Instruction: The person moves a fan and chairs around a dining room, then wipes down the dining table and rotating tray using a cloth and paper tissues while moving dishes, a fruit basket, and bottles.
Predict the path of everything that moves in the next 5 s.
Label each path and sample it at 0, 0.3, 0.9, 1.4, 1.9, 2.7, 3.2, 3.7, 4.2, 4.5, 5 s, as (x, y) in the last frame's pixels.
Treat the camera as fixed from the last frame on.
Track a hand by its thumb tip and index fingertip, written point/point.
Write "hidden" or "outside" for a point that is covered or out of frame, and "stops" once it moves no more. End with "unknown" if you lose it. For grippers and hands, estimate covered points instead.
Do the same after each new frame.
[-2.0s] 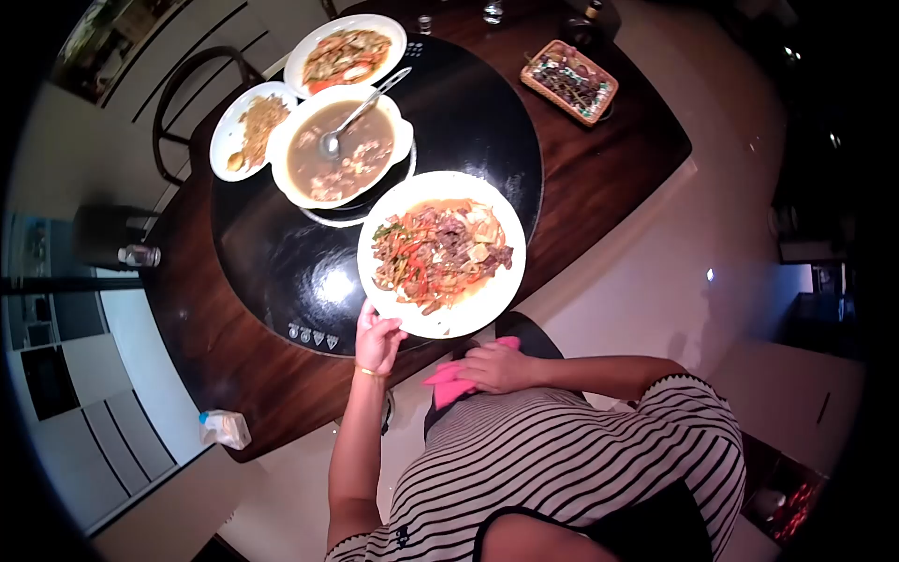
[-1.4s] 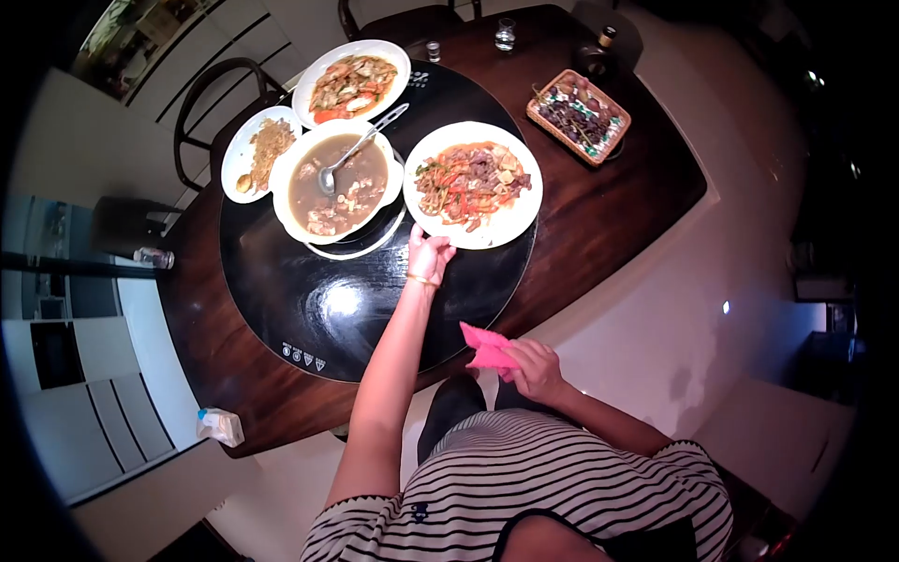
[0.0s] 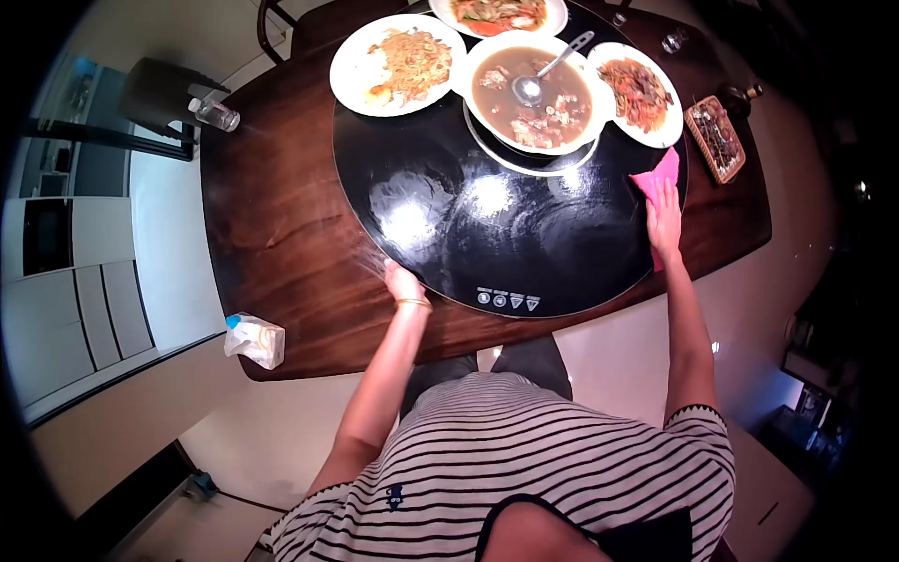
white plate of noodles: (398, 65) (398, 65) (398, 65) (398, 65) (398, 65) (398, 65) (398, 65) (414, 171) (426, 240) (549, 251) (632, 218)
pink cloth: (659, 190) (619, 214) (541, 189) (459, 188) (535, 210) (479, 273) (552, 230) (505, 259) (530, 272) (524, 263) (515, 250)
left hand: (385, 259)/(403, 247) (443, 298)/(459, 282) (372, 258)/(389, 248) (380, 256)/(389, 251) (374, 263)/(407, 255) (439, 294)/(465, 277) (465, 301)/(481, 292) (353, 235)/(357, 222) (376, 314)/(377, 290) (490, 300)/(497, 279) (592, 230)/(597, 216)
right hand: (649, 203)/(657, 180) (605, 234)/(622, 206) (528, 205)/(529, 166) (450, 218)/(448, 179) (543, 241)/(524, 222) (492, 307)/(486, 269) (551, 264)/(558, 227) (503, 300)/(499, 255) (515, 313)/(515, 271) (508, 312)/(507, 286) (514, 319)/(518, 285)

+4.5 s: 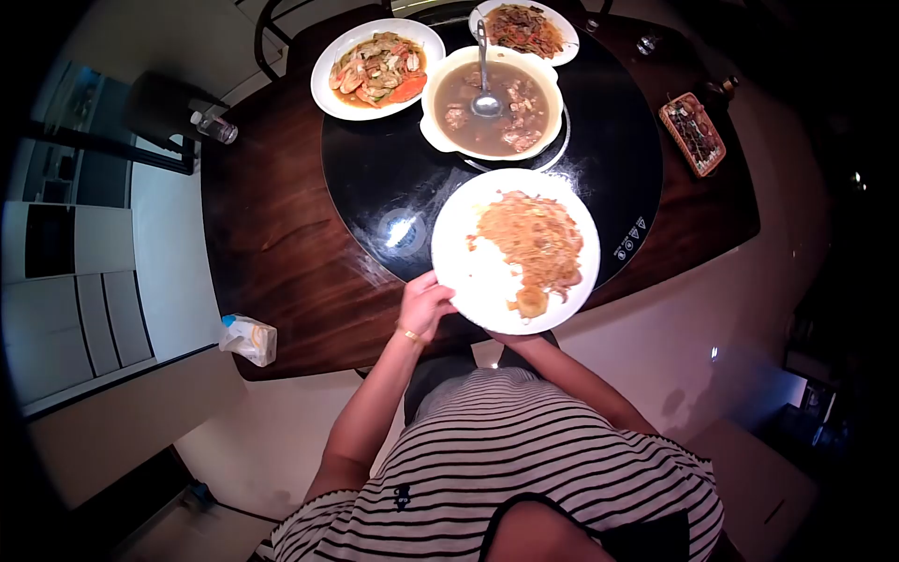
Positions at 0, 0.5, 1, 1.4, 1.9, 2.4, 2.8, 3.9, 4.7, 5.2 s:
white plate of noodles: (515, 251) (599, 218) (601, 198) stops
white plate of crab: (378, 69) (378, 69) (378, 69) (378, 69) (378, 69) (378, 69) (378, 69) (352, 83) (278, 151) (270, 172)
cream soup pot with ladle: (492, 107) (492, 107) (492, 107) (500, 111) (520, 112) (518, 121) stops
pink cloth: (487, 261) (479, 249) (478, 267) (484, 269) (485, 274) (446, 171) (428, 128) (351, 171) (431, 46) (340, 127)
left hand: (451, 289)/(458, 272) (546, 231)/(552, 219) (458, 153)/(453, 152) (437, 121)/(423, 123) (501, 159)/(472, 143) (337, 171)/(308, 177) (339, 170)/(309, 174) (302, 122)/(307, 115) (241, 240)/(242, 220) (242, 271)/(240, 248)
right hand: (478, 304)/(477, 282) (479, 309)/(481, 279) (484, 309)/(481, 271) (490, 313)/(480, 273) (482, 295)/(478, 256) (440, 183)/(451, 143) (411, 130)/(419, 100) (356, 192)/(340, 162) (417, 41)/(434, 30) (337, 156)/(326, 135)

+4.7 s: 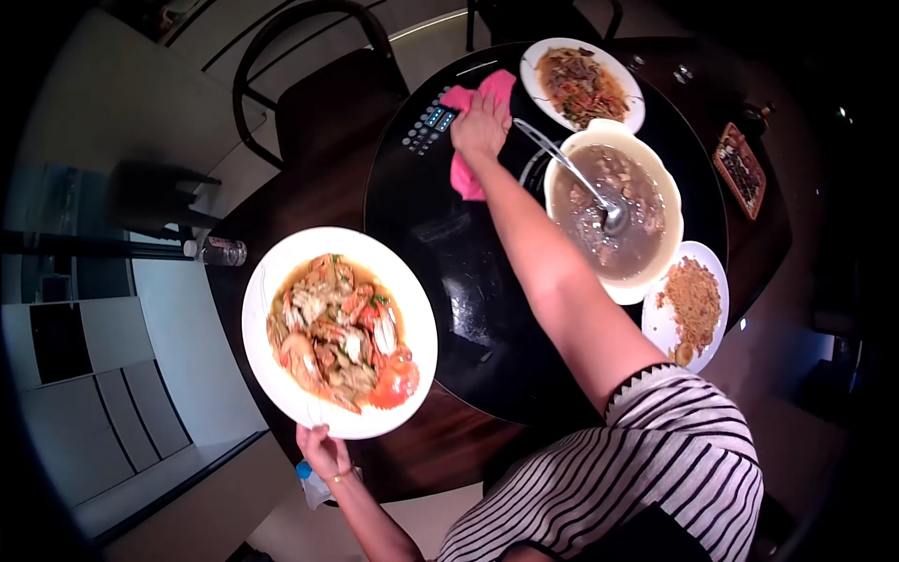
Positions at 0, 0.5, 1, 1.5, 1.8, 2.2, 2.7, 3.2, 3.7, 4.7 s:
white plate of crab: (340, 332) (343, 369) (353, 365) (371, 384) (376, 375) (372, 383) stops
pink cloth: (479, 119) (397, 259) (432, 446) (554, 508) (603, 499) (735, 436) (691, 404) (504, 500) (397, 497) (309, 491)
left hand: (323, 427)/(309, 395) (342, 465)/(322, 431) (337, 436)/(326, 408) (343, 439)/(336, 421) (342, 434)/(337, 413) (390, 493)/(372, 477) (409, 527)/(404, 518) (381, 540)/(378, 532) (400, 525)/(390, 511) (332, 493)/(312, 481)
right hand: (461, 115)/(477, 94) (403, 299)/(380, 271) (441, 459)/(415, 449) (568, 506)/(570, 490) (631, 498)/(631, 477) (756, 438)/(756, 432) (666, 417)/(680, 403) (489, 502)/(508, 491) (400, 507)/(398, 492) (372, 518)/(366, 517)

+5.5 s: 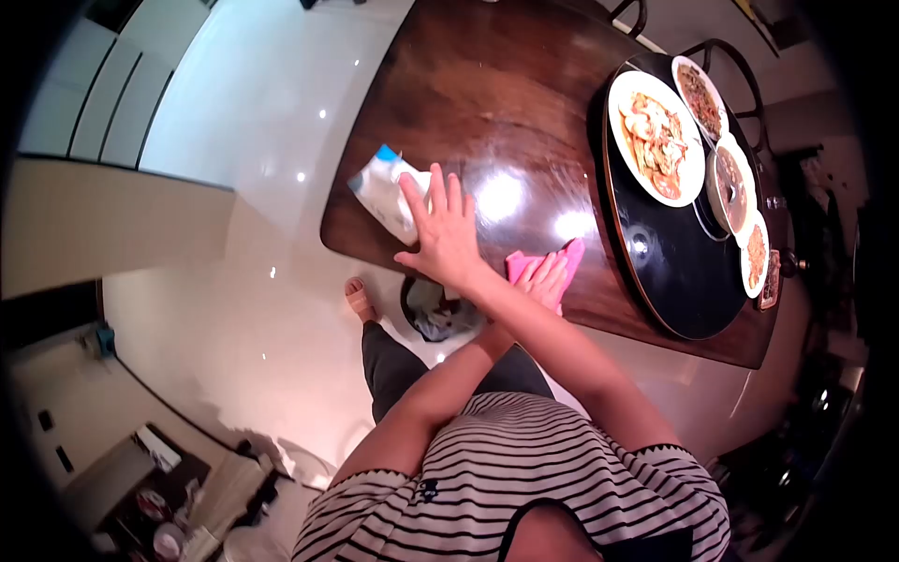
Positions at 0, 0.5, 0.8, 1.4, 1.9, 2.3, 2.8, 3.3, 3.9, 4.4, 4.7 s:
pink cloth: (544, 271) (367, 160) (378, 67) outside (492, 13) outside outside (493, 43) (543, 74) (490, 91) (561, 5)
white and blue tissue pack: (389, 192) (473, 172) (487, 249) (497, 214) (497, 214) (497, 214) (497, 214) (497, 214) (497, 214) (507, 205) (500, 209)
clear plastic bottle with white cap: outside outside outside outside outside (585, 124) (612, 55) (691, 139) (707, 224) (709, 214) (709, 214)
left hand: (558, 306)/(563, 267) (379, 192)/(389, 159) (400, 80)/(394, 56) outside (503, 36)/(517, 34) (438, 20)/(463, 3) (493, 6)/(516, 4) (473, 46)/(510, 55) (533, 74)/(570, 90) (463, 92)/(515, 102) (559, 32)/(581, 24)
right hand: (408, 252)/(413, 178) (438, 186)/(513, 159) (453, 259)/(530, 255) outside outside (572, 107)/(620, 128) (598, 53)/(642, 77) (683, 147)/(715, 182) (696, 221)/(716, 269) (474, 194)/(554, 218) (467, 199)/(544, 215)

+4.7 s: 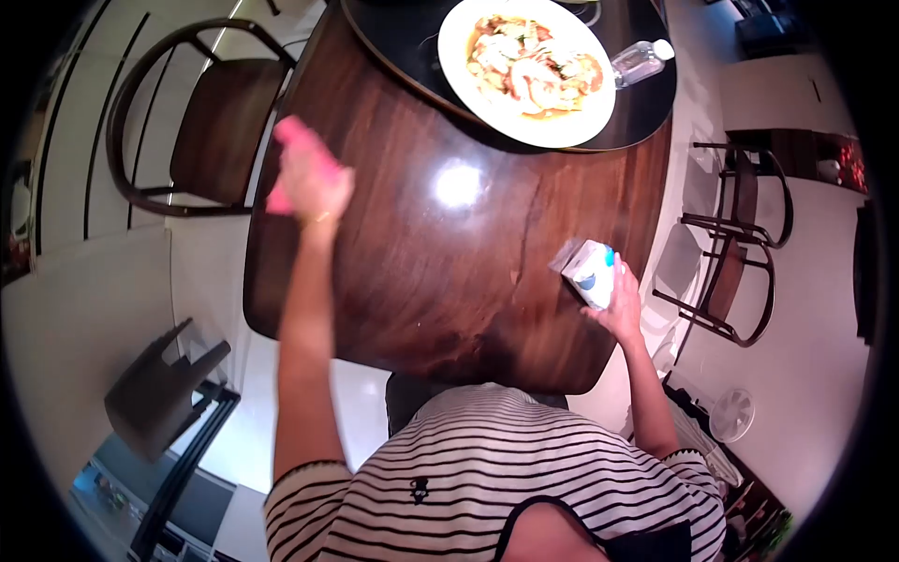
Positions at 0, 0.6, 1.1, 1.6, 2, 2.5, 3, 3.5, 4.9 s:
pink cloth: (298, 169) (308, 203) (611, 176) (616, 292) (617, 268) (484, 188) (304, 299) (598, 297) (475, 364)
white and blue tissue pack: (590, 273) (648, 315) (653, 353) (653, 370) (647, 362) (651, 353) (655, 323) (654, 346) (624, 312)
left hand: (352, 173)/(332, 139) (347, 214)/(332, 174) (629, 207)/(628, 167) (620, 317)/(624, 308) (625, 268)/(618, 238) (514, 193)/(508, 181) (319, 284)/(295, 270) (614, 305)/(623, 294) (470, 355)/(470, 337)
right hand: (591, 309)/(620, 253) (632, 338)/(675, 311) (639, 370)/(674, 350) (638, 383)/(671, 371) (632, 375)/(665, 362) (634, 362)/(669, 346) (635, 340)/(673, 316) (636, 363)/(670, 349) (613, 286)/(614, 277)

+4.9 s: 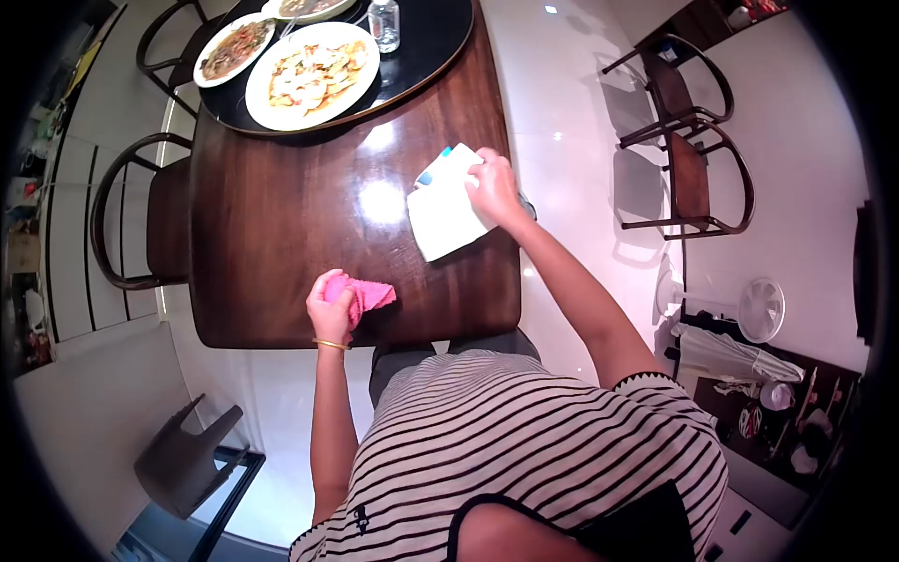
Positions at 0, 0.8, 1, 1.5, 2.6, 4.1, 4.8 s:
pink cloth: (357, 296) (330, 358) (338, 358) (348, 348) (334, 349) (183, 354) (180, 296)
white paper tissue: (452, 208) (390, 255) (383, 260) (389, 263) (399, 248) (211, 106) (271, 318)
left hand: (348, 289)/(341, 272) (321, 354)/(309, 340) (329, 355)/(318, 341) (340, 344)/(329, 332) (324, 347)/(314, 334) (175, 360)/(179, 349) (163, 295)/(165, 278)
right hand: (467, 185)/(467, 179) (404, 292)/(404, 278) (379, 259)/(379, 244) (394, 242)/(392, 224) (391, 279)/(374, 244) (213, 118)/(216, 105) (279, 343)/(263, 331)

